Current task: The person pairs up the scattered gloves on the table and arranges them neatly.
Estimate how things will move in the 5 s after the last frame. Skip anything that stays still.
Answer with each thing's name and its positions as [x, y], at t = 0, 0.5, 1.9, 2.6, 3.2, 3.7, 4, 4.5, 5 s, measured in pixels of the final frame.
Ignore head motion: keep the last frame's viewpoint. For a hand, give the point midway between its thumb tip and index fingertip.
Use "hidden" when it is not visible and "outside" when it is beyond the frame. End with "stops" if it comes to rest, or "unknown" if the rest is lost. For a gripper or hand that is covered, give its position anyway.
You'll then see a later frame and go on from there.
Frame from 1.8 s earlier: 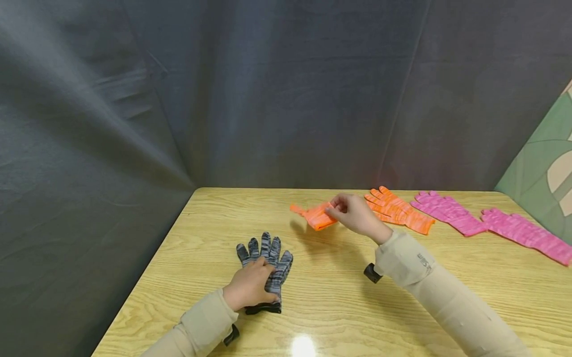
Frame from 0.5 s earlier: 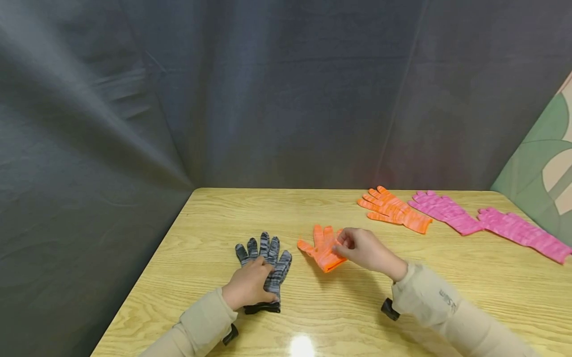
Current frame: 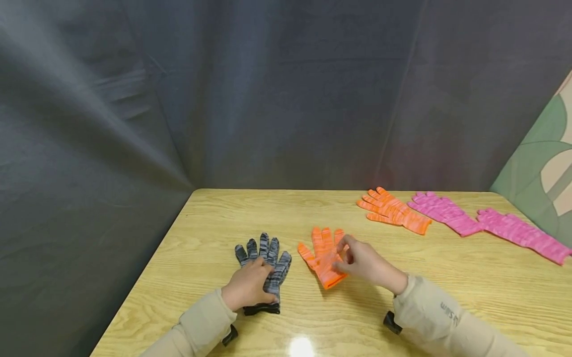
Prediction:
right hand: [342, 261] [341, 280] [338, 295] [338, 297] [338, 298] [338, 298] [341, 289] [368, 241] [405, 215]

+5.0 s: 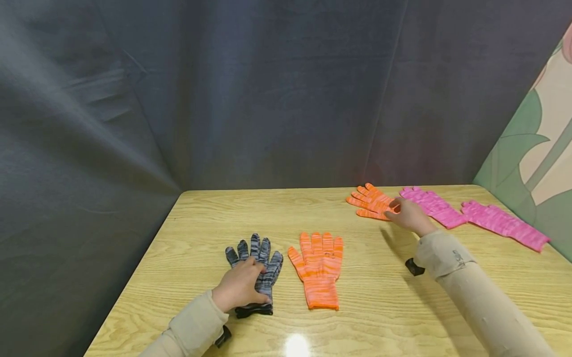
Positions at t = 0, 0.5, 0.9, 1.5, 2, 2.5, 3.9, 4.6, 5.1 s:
right hand: [394, 211] [408, 212] [360, 208] [361, 208] unknown

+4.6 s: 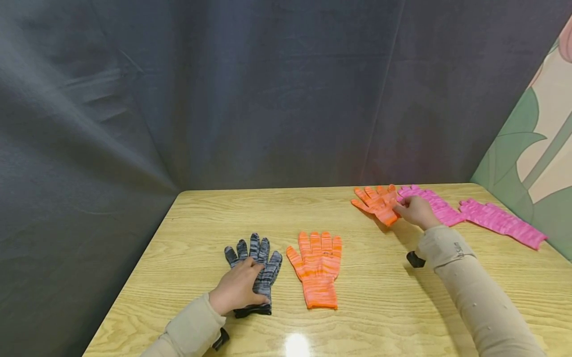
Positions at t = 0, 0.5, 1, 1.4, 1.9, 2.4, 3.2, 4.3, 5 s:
orange knit glove: [380, 204] [380, 204] [380, 204] [380, 203] [381, 202] [381, 201] [377, 201] [370, 202] [363, 206]
right hand: [403, 209] [400, 205] [401, 203] [401, 201] [401, 199] [401, 196] [397, 196] [389, 198] [382, 202]

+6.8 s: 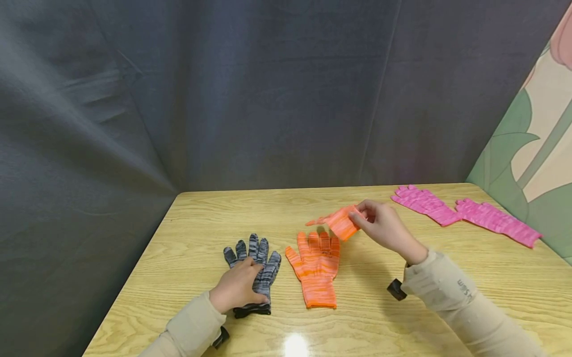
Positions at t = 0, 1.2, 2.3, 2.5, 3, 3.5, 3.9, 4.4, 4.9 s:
orange knit glove: [339, 222] [325, 231] [317, 239] [317, 241] [315, 248] [316, 254] [316, 255] [316, 258] [317, 261]
left hand: [272, 285] [273, 285] [272, 285] [272, 285] [273, 285] [280, 277] [308, 273] [313, 278] [313, 280]
right hand: [358, 218] [345, 226] [336, 234] [336, 236] [335, 246] [334, 255] [333, 258] [333, 262] [338, 275]

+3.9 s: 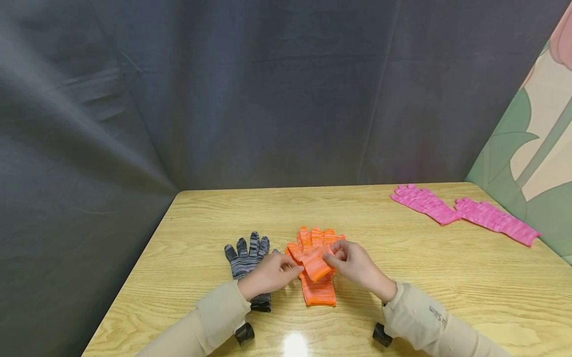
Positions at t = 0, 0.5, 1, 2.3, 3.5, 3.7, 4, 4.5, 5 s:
orange knit glove: [316, 254] [316, 257] [317, 260] [318, 266] stops
left hand: [308, 272] [313, 276] [313, 278] [309, 290] [332, 298] [332, 300] stops
right hand: [333, 256] [332, 261] [337, 273] [340, 290] [350, 243] [349, 237] [346, 238] [345, 235] [340, 235]

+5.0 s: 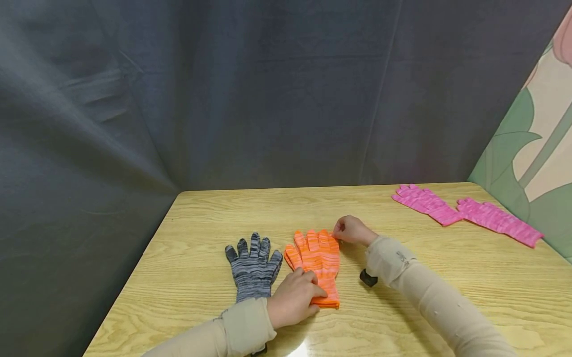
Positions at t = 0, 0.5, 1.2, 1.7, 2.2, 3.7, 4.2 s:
right hand: [341, 236] [338, 236] [344, 235] [332, 232] [330, 233] [294, 248] [293, 251]

